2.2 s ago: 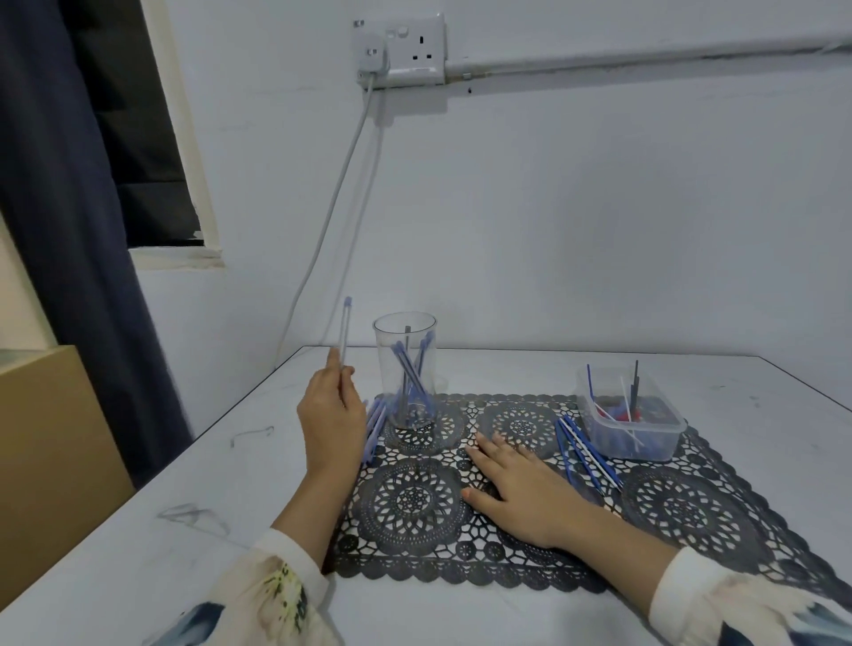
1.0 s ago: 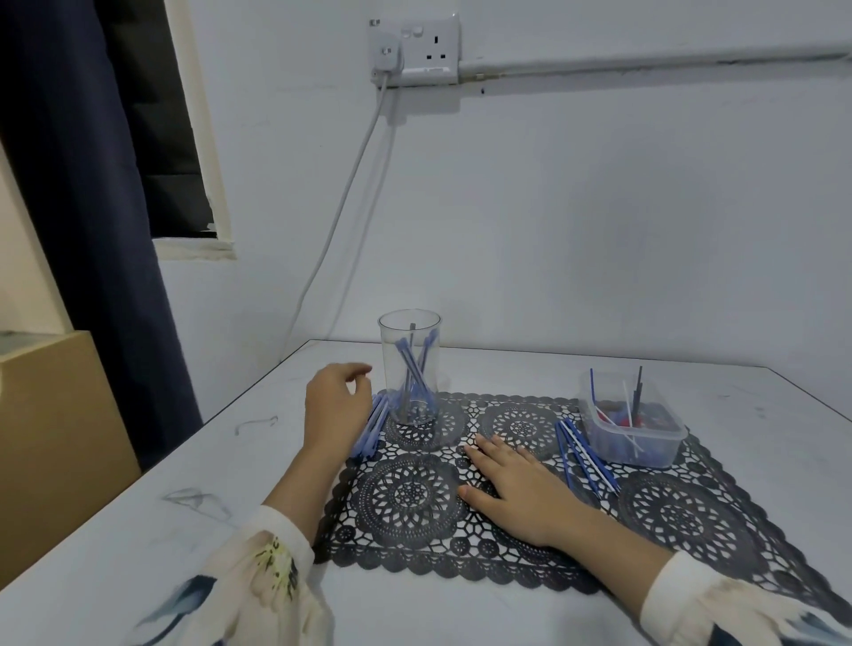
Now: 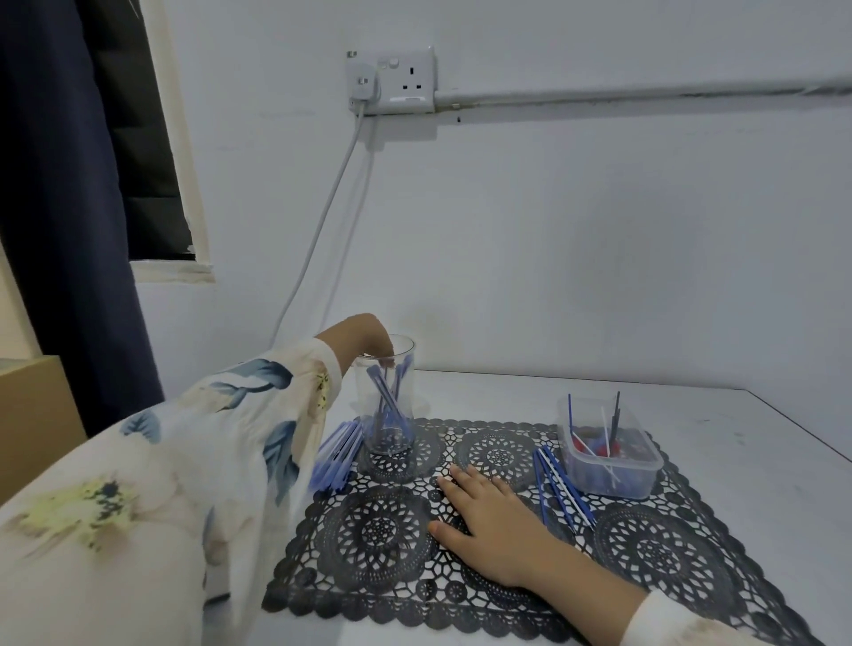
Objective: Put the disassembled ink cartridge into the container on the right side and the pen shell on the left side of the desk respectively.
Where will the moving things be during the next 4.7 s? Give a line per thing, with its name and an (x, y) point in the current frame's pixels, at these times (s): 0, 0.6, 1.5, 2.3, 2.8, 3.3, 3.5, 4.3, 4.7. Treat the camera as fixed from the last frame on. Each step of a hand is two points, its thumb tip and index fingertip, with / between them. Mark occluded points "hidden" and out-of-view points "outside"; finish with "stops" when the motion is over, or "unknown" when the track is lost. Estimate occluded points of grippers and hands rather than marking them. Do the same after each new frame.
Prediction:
translucent grey pen: (383, 394) (398, 294) (426, 469) (443, 467) (442, 478) (437, 480) (438, 482) (431, 464) (432, 468)
left hand: (392, 362)/(373, 352) (398, 271)/(404, 261) (438, 474)/(439, 460) (447, 464)/(447, 452) (437, 469)/(434, 504) (439, 470)/(438, 476) (443, 472)/(443, 477) (436, 460)/(437, 461) (432, 464)/(436, 462)
right hand: (437, 526)/(436, 466) (428, 521)/(436, 469) (452, 472)/(444, 436) (479, 475)/(476, 461) (490, 474)/(477, 464) (474, 479)/(459, 474) (478, 474)/(458, 463) (473, 471)/(452, 446) (482, 464)/(457, 448)

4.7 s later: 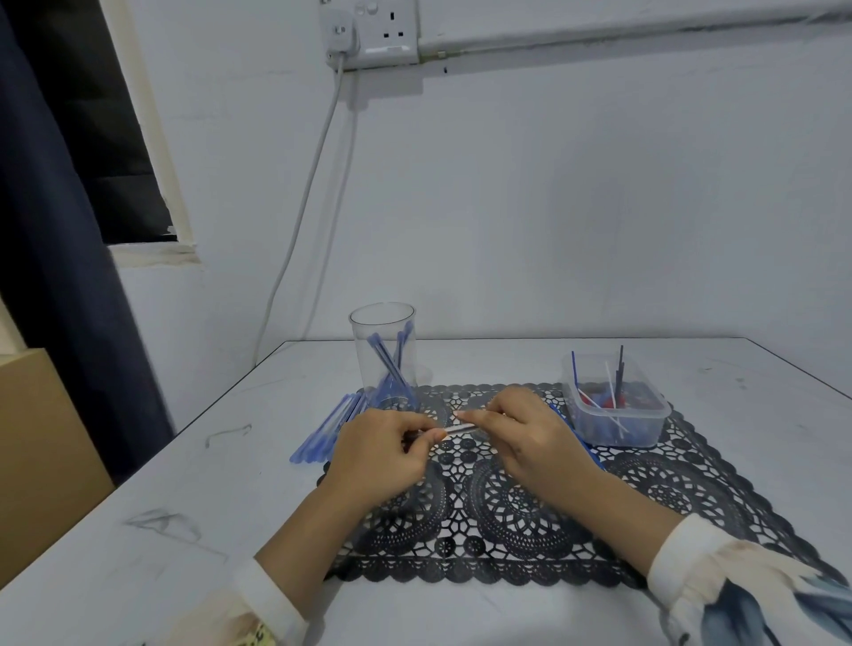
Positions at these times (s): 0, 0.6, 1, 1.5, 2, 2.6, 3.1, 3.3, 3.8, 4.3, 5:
translucent grey pen: (442, 430) (435, 420) (434, 422) (436, 423) (426, 417) (420, 414) (423, 415) (424, 417) (428, 423) stops
thin dark ink refill: hidden hidden hidden hidden (468, 406) (462, 402) (463, 405) (464, 408) (468, 415) (463, 413) (492, 406)
left hand: (442, 425)/(445, 424) (437, 419)/(437, 422) (438, 419)/(435, 425) (437, 421)/(439, 422) (431, 411)/(433, 414) (425, 407)/(427, 410) (427, 410)/(429, 411) (429, 412)/(431, 413) (436, 418)/(436, 420) stops
right hand: (492, 423)/(466, 408) (495, 424)/(469, 404) (485, 421)/(472, 420) (503, 428)/(473, 417) (514, 363)/(499, 350) (502, 435)/(501, 429) (507, 438)/(489, 431) (504, 435)/(478, 427) (526, 396)/(495, 382) (507, 424)/(463, 396) (533, 436)/(500, 409)

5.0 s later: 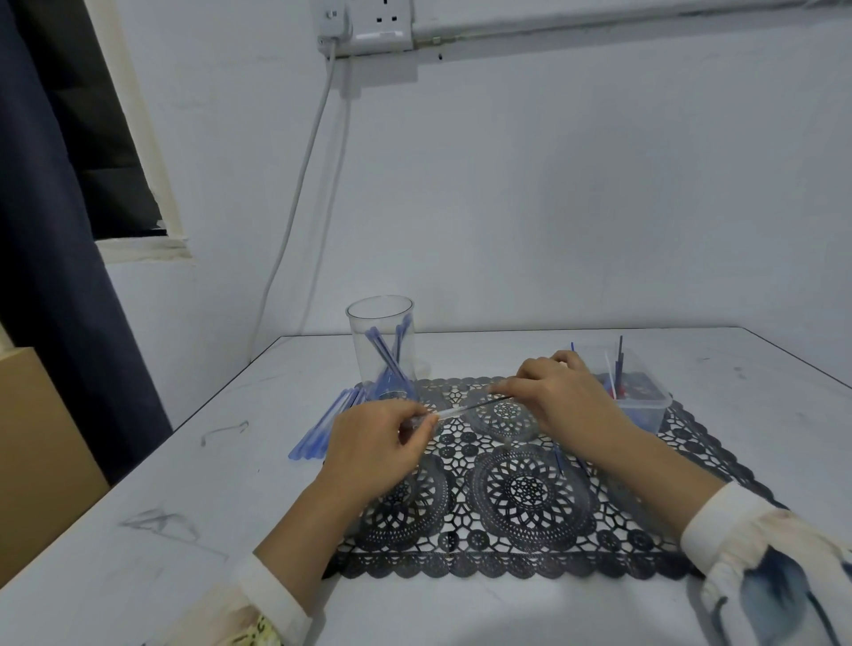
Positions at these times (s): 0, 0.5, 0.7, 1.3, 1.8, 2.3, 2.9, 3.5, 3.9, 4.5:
translucent grey pen: (429, 418) (432, 422) (432, 422) (433, 423) (434, 423) (435, 422) (428, 419) (411, 412) stops
thin dark ink refill: (493, 400) (554, 430) (551, 438) (555, 429) hidden hidden hidden hidden hidden hidden
black ink refill: (619, 364) (619, 364) (619, 364) (619, 364) hidden hidden (551, 315) (475, 398) (483, 389) (486, 392)
left hand: (436, 411)/(437, 411) (438, 416)/(438, 415) (438, 416)/(438, 414) (438, 418)/(439, 418) (440, 418)/(441, 417) (441, 416)/(441, 417) (434, 415)/(436, 417) (419, 405)/(419, 408) stops
right hand: (534, 428)/(501, 402) (528, 413)/(517, 412) (535, 424)/(521, 424) (547, 382)/(527, 384) (623, 364)/(609, 356) (613, 376)/(607, 359) (559, 321)/(538, 302) (496, 419)/(446, 390) (510, 419)/(467, 384) (518, 418)/(474, 387)

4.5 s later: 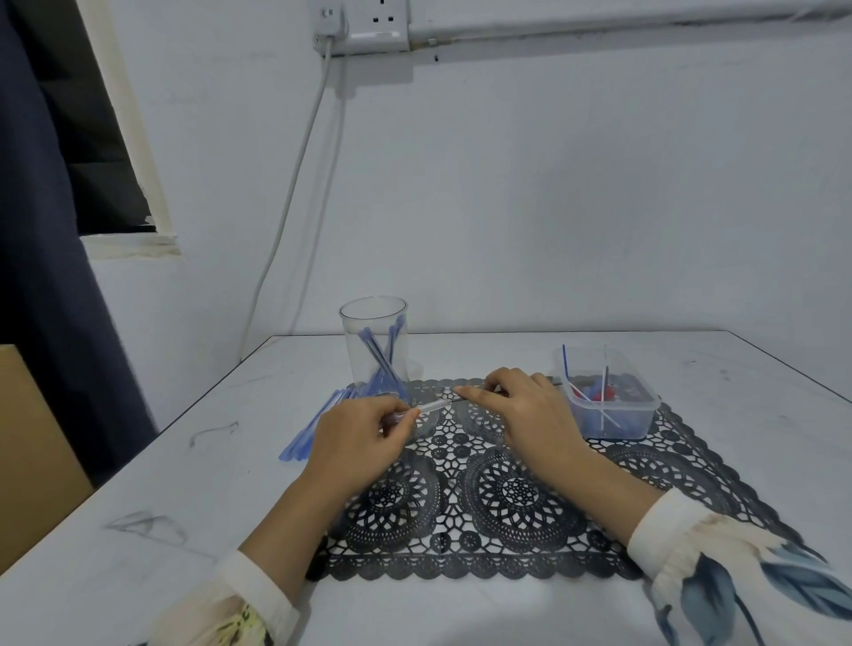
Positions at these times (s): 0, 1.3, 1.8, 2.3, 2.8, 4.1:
translucent grey pen: (410, 412) (427, 414) (432, 417) stops
left hand: (414, 405)/(416, 409) (432, 414)/(431, 415) (440, 414)/(436, 420) (435, 416)/(433, 421) stops
right hand: (510, 419)/(467, 388) (477, 408)/(464, 387) (478, 411)/(447, 387) (482, 396)/(467, 386) (483, 436)/(480, 434) (469, 419)/(456, 409)

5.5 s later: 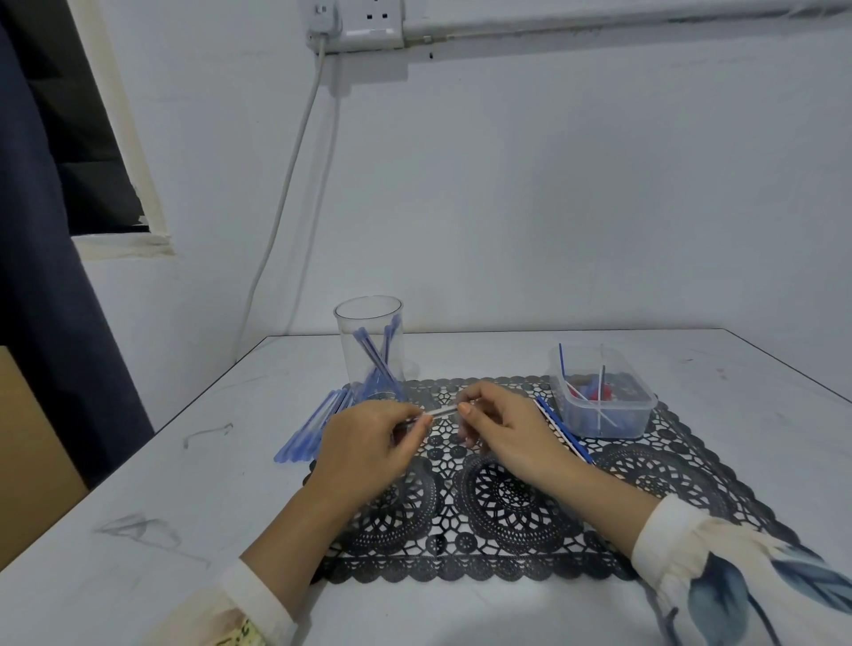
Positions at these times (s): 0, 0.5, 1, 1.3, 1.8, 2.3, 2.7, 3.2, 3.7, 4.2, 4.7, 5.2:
translucent grey pen: (426, 414) (428, 413) (432, 403) (433, 413) (437, 417) (426, 417) (329, 354) (277, 404) (297, 415) (293, 425) stops
left hand: (432, 414)/(431, 414) (432, 416)/(429, 413) (412, 419)/(428, 395) (419, 424)/(434, 400) (414, 433)/(430, 411) (406, 413)/(422, 407) (342, 365)/(338, 346) (279, 422)/(298, 413) (293, 413)/(312, 408) (287, 381)/(300, 369) (371, 313)/(369, 305) (383, 331)/(381, 331)
right hand: (460, 405)/(452, 409) (464, 404)/(454, 407) (462, 397)/(452, 392) (464, 403)/(454, 396) (458, 400)/(471, 438) (457, 405)/(457, 445) (427, 476)/(427, 419) (429, 484)/(422, 426) (431, 484)/(423, 425) (422, 479)/(424, 429) stops

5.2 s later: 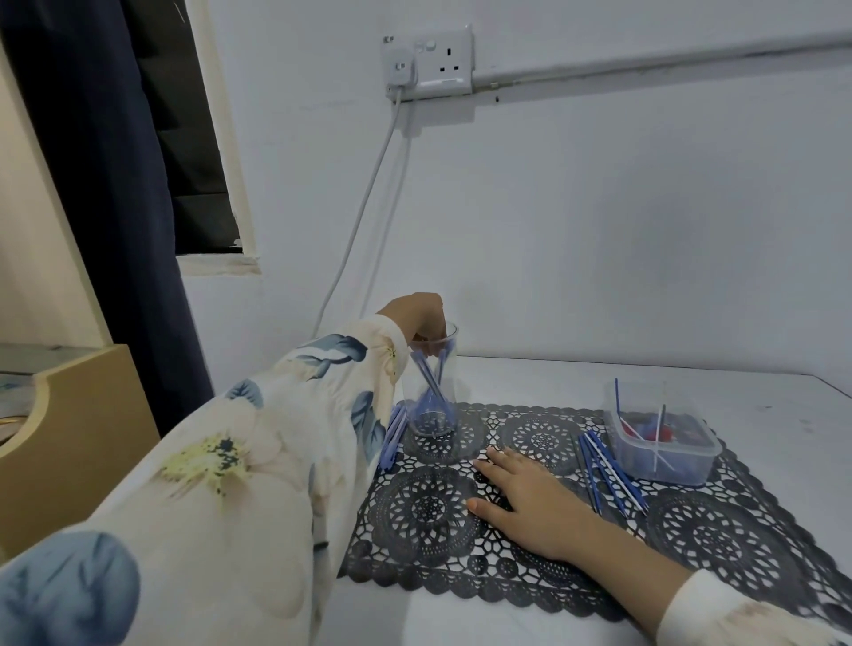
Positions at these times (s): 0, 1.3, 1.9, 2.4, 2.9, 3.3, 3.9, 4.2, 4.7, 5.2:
translucent blue pen: hidden (462, 345) (456, 447) (479, 448) (484, 438) (487, 445) (480, 446) (489, 461) (474, 449) (476, 452)
left hand: (437, 354)/(435, 355) (468, 344)/(475, 328) (459, 449)/(470, 431) (477, 456)/(487, 442) (477, 438)/(474, 436) (474, 459)/(478, 452) (478, 442)/(477, 440) (491, 463)/(487, 464) (478, 445)/(482, 441) (480, 448)/(473, 459)
right hand: (464, 500)/(471, 450) (471, 486)/(471, 451) (495, 454)/(489, 418) (498, 451)/(496, 446) (516, 433)/(508, 426) (534, 448)/(514, 433) (521, 451)/(499, 436) (523, 450)/(497, 436) (502, 457)/(489, 442) (508, 453)/(489, 438)

